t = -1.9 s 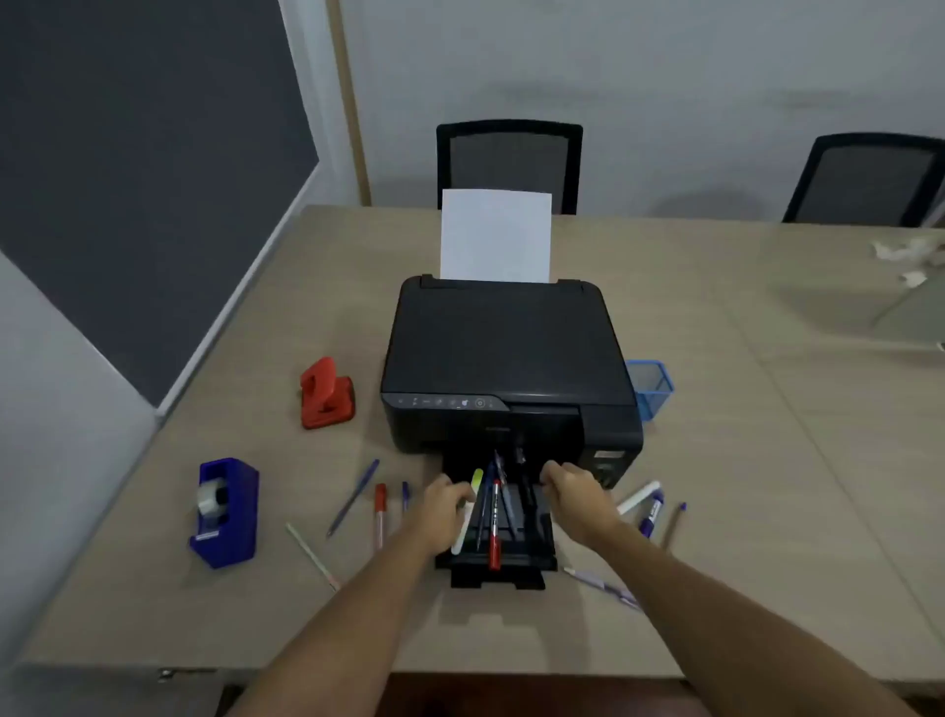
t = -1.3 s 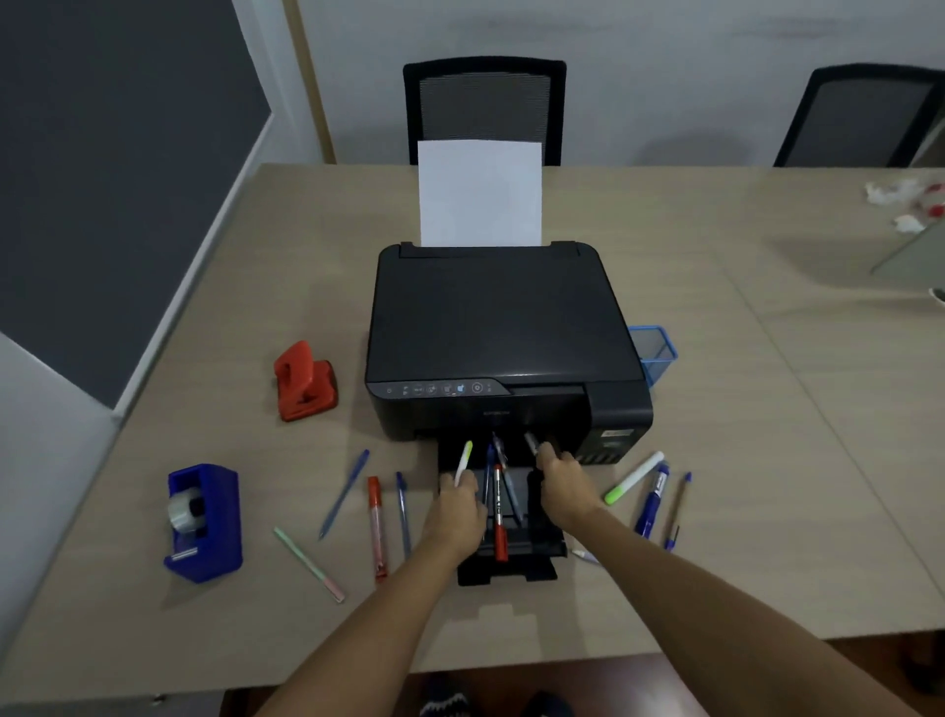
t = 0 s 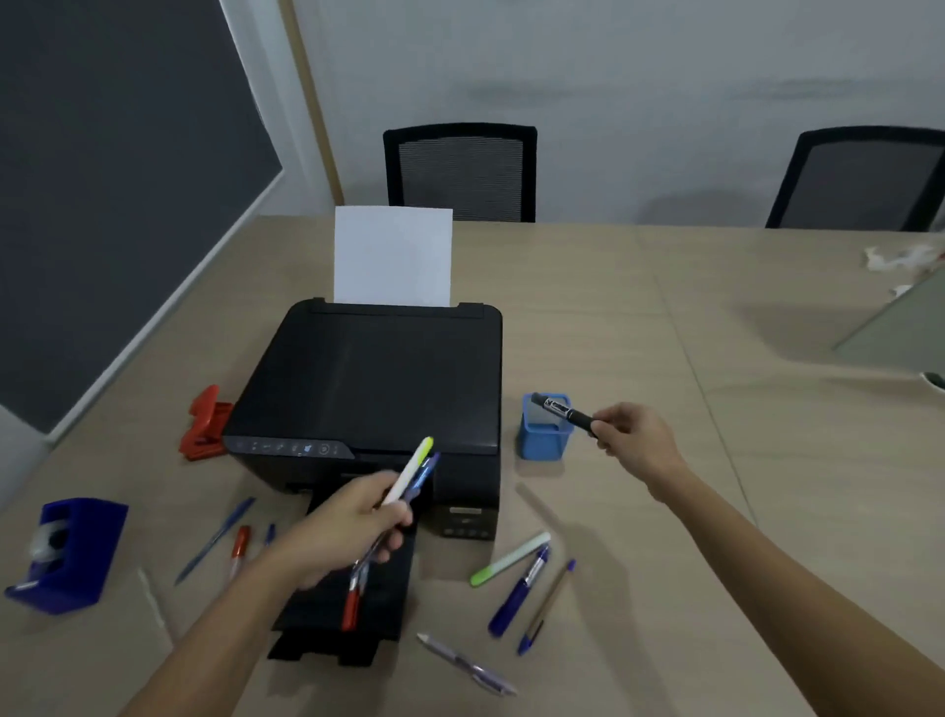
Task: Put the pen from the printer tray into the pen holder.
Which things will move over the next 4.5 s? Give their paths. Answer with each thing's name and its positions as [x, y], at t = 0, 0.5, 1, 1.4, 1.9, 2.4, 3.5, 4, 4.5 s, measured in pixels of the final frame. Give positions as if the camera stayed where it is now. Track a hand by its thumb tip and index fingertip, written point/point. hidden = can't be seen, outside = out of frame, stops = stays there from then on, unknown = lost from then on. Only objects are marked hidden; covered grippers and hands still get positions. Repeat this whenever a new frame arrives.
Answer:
red-capped white pen: [356, 591] [356, 591] [356, 591] [356, 591] [370, 552] [279, 561] hidden [539, 406] [539, 406]
gray-blue pen: [377, 547] [377, 547] [377, 547] [377, 547] [377, 547] [367, 532] hidden [566, 414] [566, 414]
clear purple pen: [467, 665] [467, 665] [467, 665] [467, 665] [467, 665] [467, 665] [467, 665] [467, 665] [483, 677]
left hand: [400, 513]/[411, 512] [535, 426]/[529, 419] [550, 411]/[530, 400] [395, 435]/[400, 432] [353, 599]/[349, 590] [225, 561]/[222, 578] [533, 418]/[536, 416] [512, 554]/[519, 559] [458, 653]/[462, 642]
right hand: [599, 427]/[594, 426] [583, 410]/[579, 405] [578, 406]/[576, 388] [493, 380]/[491, 372] [394, 530]/[390, 530] [375, 549]/[387, 545] [580, 416]/[575, 418] [587, 536]/[586, 551] [549, 616]/[557, 634]

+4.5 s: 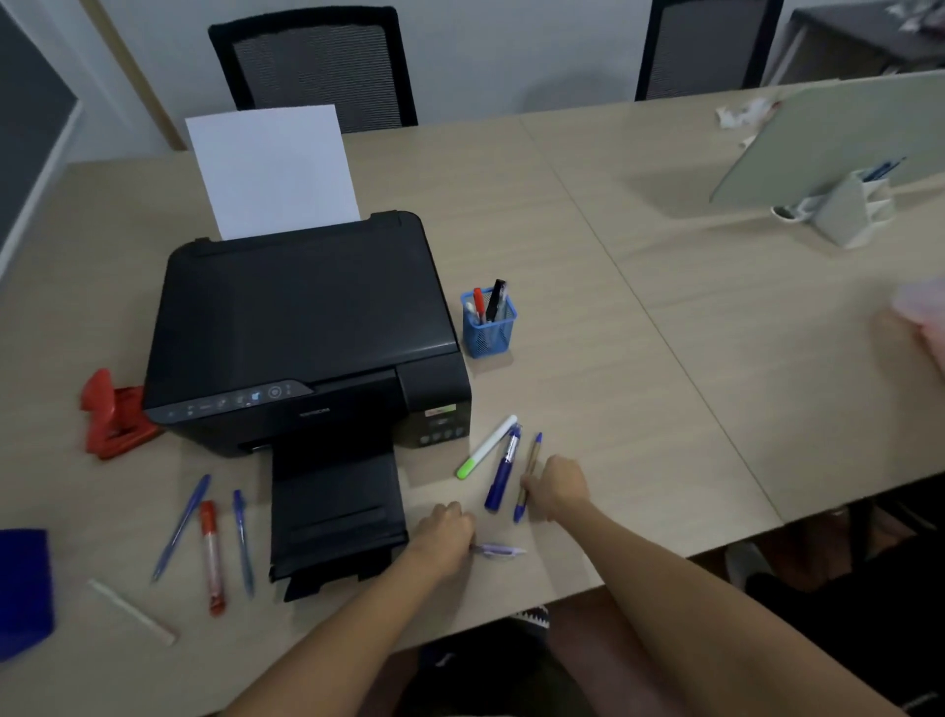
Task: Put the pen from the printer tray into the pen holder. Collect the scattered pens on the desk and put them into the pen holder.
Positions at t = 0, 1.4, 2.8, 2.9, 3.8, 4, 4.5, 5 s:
white and green highlighter: [486, 446] [482, 333] hidden hidden hidden hidden hidden hidden
clear purple pen: [487, 548] [486, 351] hidden hidden hidden hidden hidden hidden
thick blue marker: [502, 470] [557, 322] hidden hidden hidden hidden hidden hidden
tan pen with blue cap: [527, 478] [571, 308] [523, 273] [520, 287] [516, 301] hidden hidden hidden
left hand: [461, 536]/[461, 528] [514, 364]/[512, 351] [473, 289]/[477, 284] [464, 280]/[469, 281] [451, 240]/[452, 262] [411, 213]/[408, 233] [101, 334]/[132, 334] [170, 536]/[167, 535]
right hand: [531, 480]/[542, 491] [552, 299]/[551, 306] [514, 286]/[512, 289] [513, 288]/[513, 291] [521, 236]/[512, 235] [479, 205]/[471, 208] [216, 273]/[214, 270] [174, 476]/[168, 479]

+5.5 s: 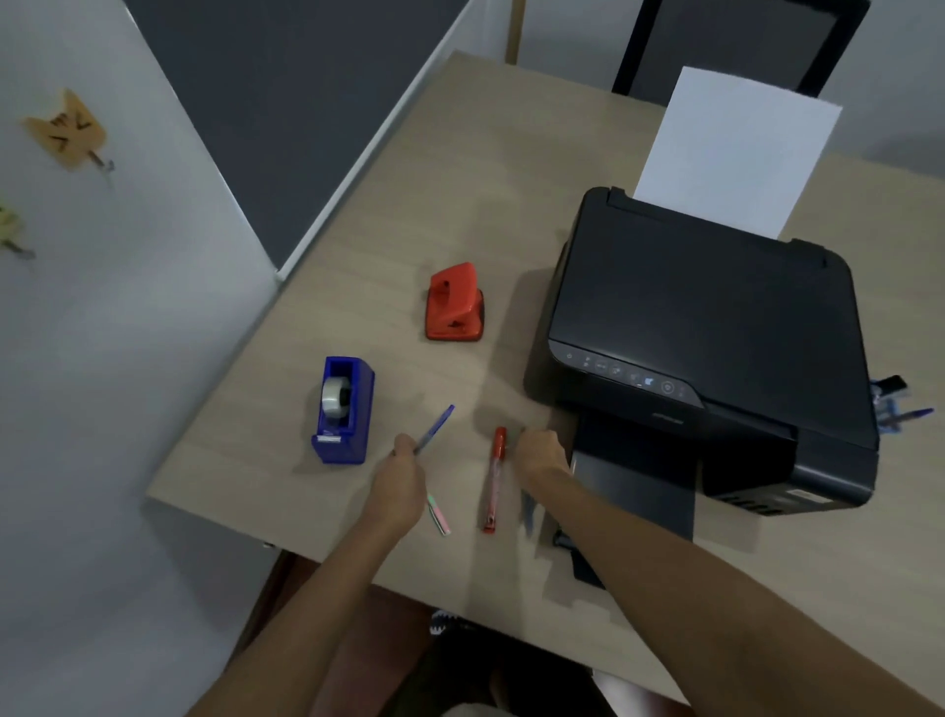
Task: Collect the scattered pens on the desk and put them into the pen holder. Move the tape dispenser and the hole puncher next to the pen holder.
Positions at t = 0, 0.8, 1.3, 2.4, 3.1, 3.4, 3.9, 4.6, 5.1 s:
blue ballpoint pen: [428, 435] [404, 437] [756, 289] [857, 362] hidden hidden hidden hidden hidden
pastel green and pink pen: [434, 507] [412, 439] [771, 325] [874, 366] hidden hidden hidden hidden hidden
clear marker with red cap: [495, 479] [508, 432] outside outside outside stops
clear pen with blue cap: [527, 488] [513, 418] outside hidden hidden hidden hidden hidden hidden
blue mesh pen holder: [886, 411] [886, 411] [886, 411] [886, 411] [877, 422] [872, 419] [879, 388] [866, 387] [866, 387]
left hand: [408, 463]/[411, 457] [390, 474]/[398, 482] [755, 335]/[795, 342] [876, 373]/[882, 369] [881, 371]/[848, 371] [846, 352]/[880, 397] [851, 347]/[898, 368] [836, 215]/[801, 226] [384, 342]/[367, 347]
right hand: [531, 450]/[526, 454] [488, 433]/[501, 430] outside [913, 369]/[911, 393] outside/[908, 368] [944, 403]/[864, 400] outside/[873, 364] outside/[888, 224] [524, 214]/[504, 236]

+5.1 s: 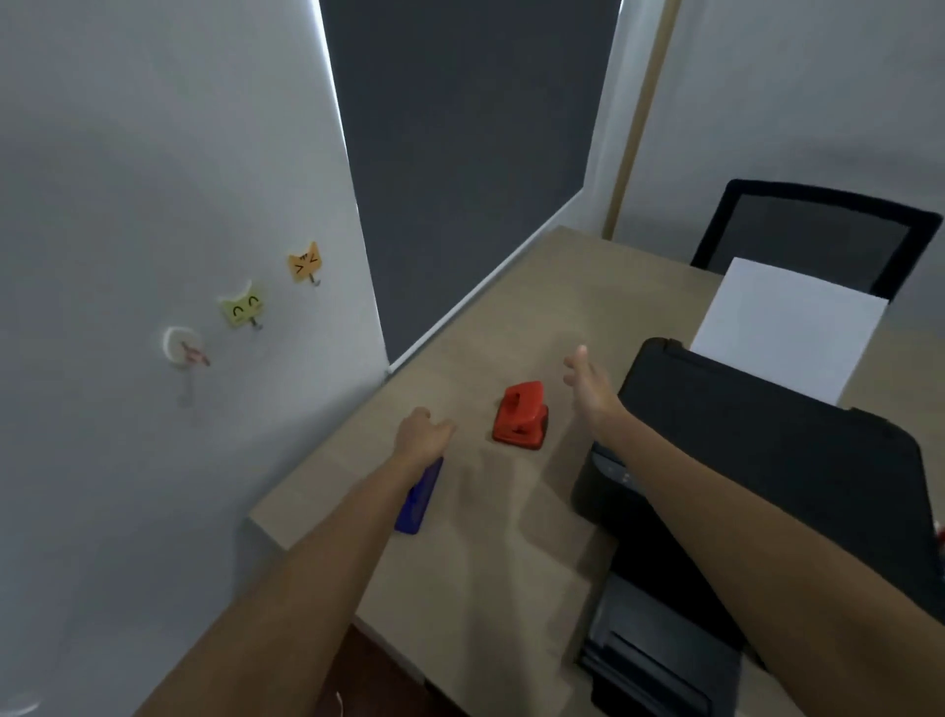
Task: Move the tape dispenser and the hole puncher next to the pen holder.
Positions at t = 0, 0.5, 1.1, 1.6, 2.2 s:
blue tape dispenser: [419, 488] [419, 483] [502, 398] outside outside
red hole puncher: [521, 415] [516, 412] [598, 313] outside outside
left hand: [456, 426]/[443, 429] [428, 483]/[405, 468] [517, 403]/[501, 376] outside outside
right hand: [579, 347]/[565, 362] [521, 411]/[529, 415] [618, 308]/[621, 311] outside outside

